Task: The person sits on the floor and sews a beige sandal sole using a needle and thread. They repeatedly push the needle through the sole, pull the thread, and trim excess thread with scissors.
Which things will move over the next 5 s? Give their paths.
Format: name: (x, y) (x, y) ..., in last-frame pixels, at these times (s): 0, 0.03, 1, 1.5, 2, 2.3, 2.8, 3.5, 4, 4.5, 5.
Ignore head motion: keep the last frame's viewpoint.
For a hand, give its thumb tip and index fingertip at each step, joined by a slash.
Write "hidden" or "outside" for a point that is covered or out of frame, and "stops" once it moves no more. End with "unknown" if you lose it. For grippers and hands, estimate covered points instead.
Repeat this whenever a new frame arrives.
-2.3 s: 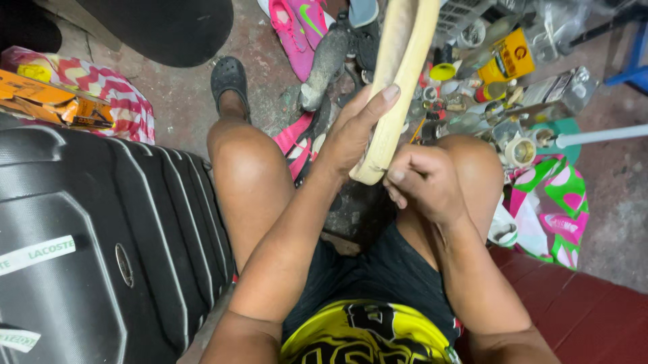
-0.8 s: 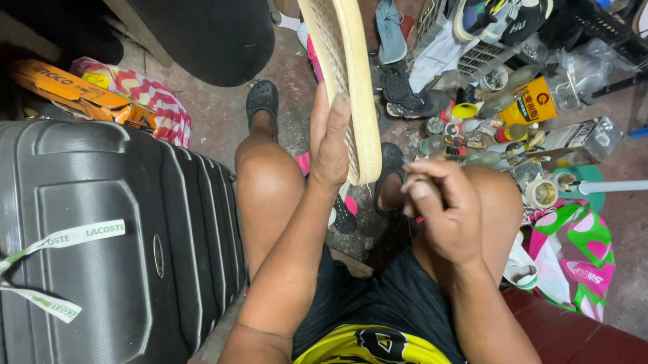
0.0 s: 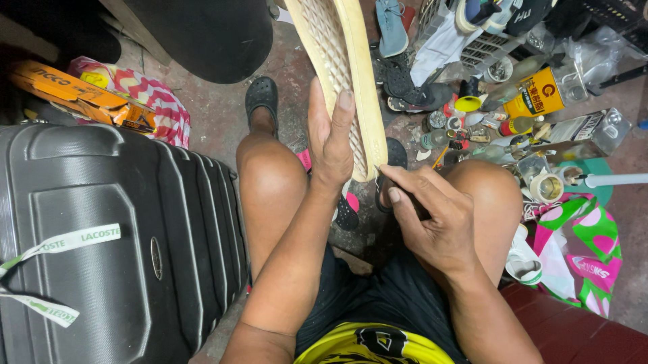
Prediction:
beige rubber shoe sole: (344, 63) (345, 63) (390, 85) (408, 84) (433, 83) (438, 104) (399, 101) (360, 77) (350, 82) (508, 153) (487, 151)
wooden-handled awl: (405, 192) (406, 192) (405, 196) (418, 190) (430, 195) (434, 206) (457, 177) (499, 217) (521, 242) (552, 201) (522, 202)
left hand: (345, 93)/(347, 71) (345, 94)/(346, 71) (374, 98)/(392, 93) (394, 105)/(395, 93) (413, 108)/(405, 81) (417, 116)/(420, 100) (389, 118)/(392, 113) (356, 112)/(367, 103) (337, 136)/(341, 119) (448, 193)/(446, 185) (443, 224)/(426, 244)
right hand: (394, 189)/(386, 165) (394, 189)/(386, 165) (399, 185)/(400, 198) (412, 179)/(411, 197) (409, 189)/(413, 194) (423, 177)/(411, 192) (421, 179)/(433, 162) (489, 190)/(482, 189) (538, 212)/(518, 216) (524, 184)/(537, 195) (493, 187)/(514, 197)

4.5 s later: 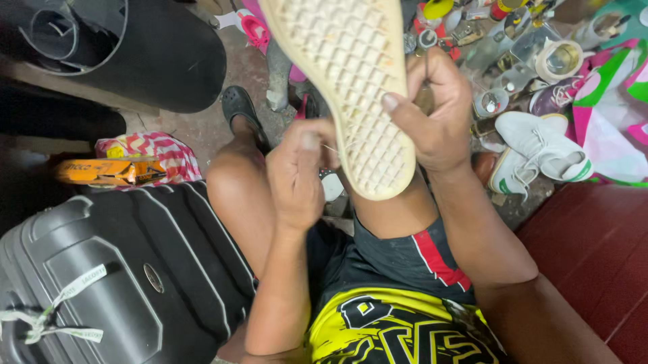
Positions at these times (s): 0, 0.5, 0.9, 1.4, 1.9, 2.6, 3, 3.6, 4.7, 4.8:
beige rubber shoe sole: (349, 71) (345, 76) (311, 94) (305, 90) (247, 87) (218, 111) (199, 120) (158, 137) (245, 110) (245, 111)
wooden-handled awl: (423, 98) (409, 110) (385, 127) (357, 133) (340, 170) (308, 184) (288, 195) (285, 193) (313, 179) (316, 177)
left hand: (303, 140)/(323, 129) (274, 179)/(289, 199) (237, 130)/(236, 132) (308, 122)/(315, 107) (243, 109)/(273, 101) (220, 148)/(237, 98) (207, 153)/(220, 108) (209, 169)/(188, 133) (242, 131)/(261, 119) (243, 130)/(261, 118)
right hand: (383, 94)/(408, 98) (372, 108)/(399, 108) (355, 133)/(376, 126) (323, 134)/(347, 129) (316, 172)/(320, 166) (299, 188)/(288, 170) (282, 194)/(264, 181) (292, 200)/(271, 178) (293, 186)/(302, 178) (295, 185)/(302, 178)

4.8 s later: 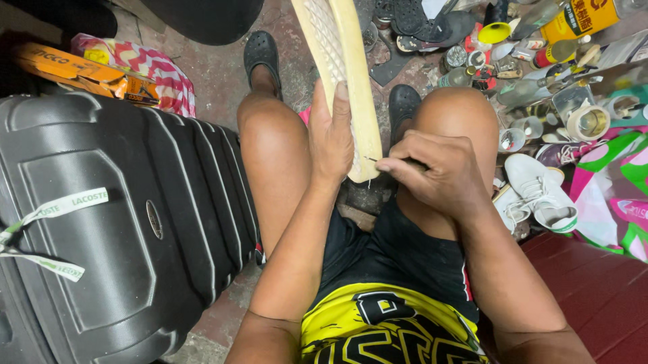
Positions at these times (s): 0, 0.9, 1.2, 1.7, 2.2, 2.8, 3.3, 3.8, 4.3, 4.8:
beige rubber shoe sole: (344, 63) (331, 68) (322, 63) (305, 56) (340, 62) (372, 61) (353, 46) (302, 40) (314, 50) (294, 51)
wooden-handled awl: (408, 164) (421, 166) (395, 181) (389, 179) (410, 176) (418, 166) (410, 162) (400, 158) (443, 124) (384, 176)
left hand: (340, 84)/(351, 78) (322, 88)/(343, 81) (318, 86)/(332, 68) (317, 84)/(314, 68) (334, 90)/(336, 71) (370, 90)/(367, 74) (352, 64)/(346, 41) (300, 73)/(324, 66) (310, 82)/(322, 55) (295, 81)/(302, 53)
right hand: (378, 164)/(390, 159) (399, 160)/(400, 144) (375, 174)/(367, 152) (375, 170)/(363, 150) (384, 175)/(386, 172) (385, 170)/(390, 170) outside/(631, 157) (367, 162)/(377, 127) (420, 111)/(422, 111) (368, 166)/(360, 150)

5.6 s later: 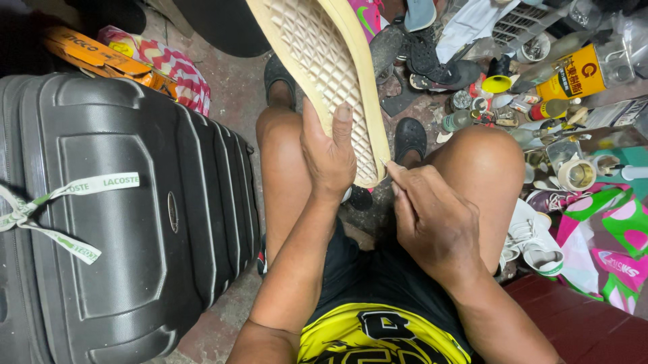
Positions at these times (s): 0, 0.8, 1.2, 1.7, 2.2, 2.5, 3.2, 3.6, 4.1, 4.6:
beige rubber shoe sole: (332, 66) (391, 89) (390, 70) (344, 58) (367, 52) (390, 53) (380, 58) (385, 55) (393, 52) (346, 76)
wooden-handled awl: (407, 200) (416, 189) (424, 176) (434, 161) (447, 153) (461, 150) (466, 154) (468, 154) (475, 154) (442, 174)
left hand: (342, 104)/(333, 81) (381, 116)/(382, 105) (383, 102)/(369, 87) (357, 100)/(350, 93) (363, 102)/(355, 75) (392, 116)/(355, 63) (429, 142)/(419, 136) (433, 143)/(430, 128) (412, 117)/(413, 103) (315, 80)/(345, 61)
right hand: (400, 186)/(393, 164) (399, 186)/(408, 185) outside (411, 158)/(417, 151) (427, 155)/(428, 131) (451, 149)/(439, 123) (440, 153)/(443, 122) (440, 153)/(448, 121) (445, 154)/(455, 119) (410, 173)/(430, 140)

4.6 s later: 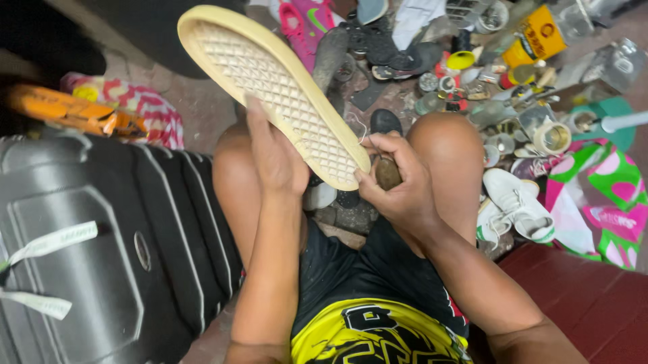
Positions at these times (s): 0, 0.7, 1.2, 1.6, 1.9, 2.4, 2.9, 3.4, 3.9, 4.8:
beige rubber shoe sole: (275, 93) (276, 121) (265, 121) (261, 118) (259, 120) (302, 114) (314, 105) (306, 109) (292, 111) (323, 123)
wooden-handled awl: (386, 171) (366, 184) (354, 204) (350, 203) (350, 203) (366, 187) (370, 183) (371, 177) (361, 199) (367, 198)
left hand: (246, 103)/(277, 77) (260, 110)/(293, 92) (248, 115)/(275, 92) (246, 112)/(274, 92) (245, 112)/(272, 93) (281, 111)/(313, 101) (305, 92)/(324, 86) (300, 102)/(324, 101) (280, 107)/(305, 98) (316, 114)/(326, 106)
right hand: (357, 174)/(368, 140) (345, 182)/(351, 178) (341, 201)/(326, 184) (339, 196)/(320, 179) (337, 194)/(319, 176) (349, 188)/(355, 189) (349, 187)/(356, 192) (362, 177)/(357, 158) (346, 191)/(333, 175) (350, 195)/(354, 194)

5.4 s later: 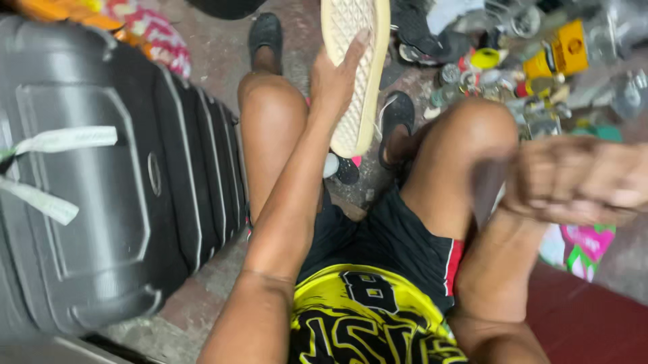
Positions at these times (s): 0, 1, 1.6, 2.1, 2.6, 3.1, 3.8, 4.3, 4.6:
beige rubber shoe sole: (356, 56) (343, 56) (488, 12) (485, 17) (467, 23) (500, 17) (505, 8) outside outside
wooden-handled awl: hidden (486, 154) (501, 143) (506, 137) (511, 144) (523, 141) (518, 146) (486, 149) (525, 154)
left hand: (364, 41)/(356, 47) (347, 54)/(352, 29) (480, 115)/(473, 89) (515, 116)/(514, 110) (510, 74)/(516, 70) (455, 43)/(467, 31) (472, 36)/outside outside outside
right hand: (550, 139)/(521, 149) (500, 119)/(488, 125) (490, 133)/(488, 112) (488, 134)/(492, 105) (496, 138)/(495, 109) (506, 134)/(516, 107) (487, 134)/(522, 102) (462, 137)/(468, 137) (499, 153)/(526, 126)

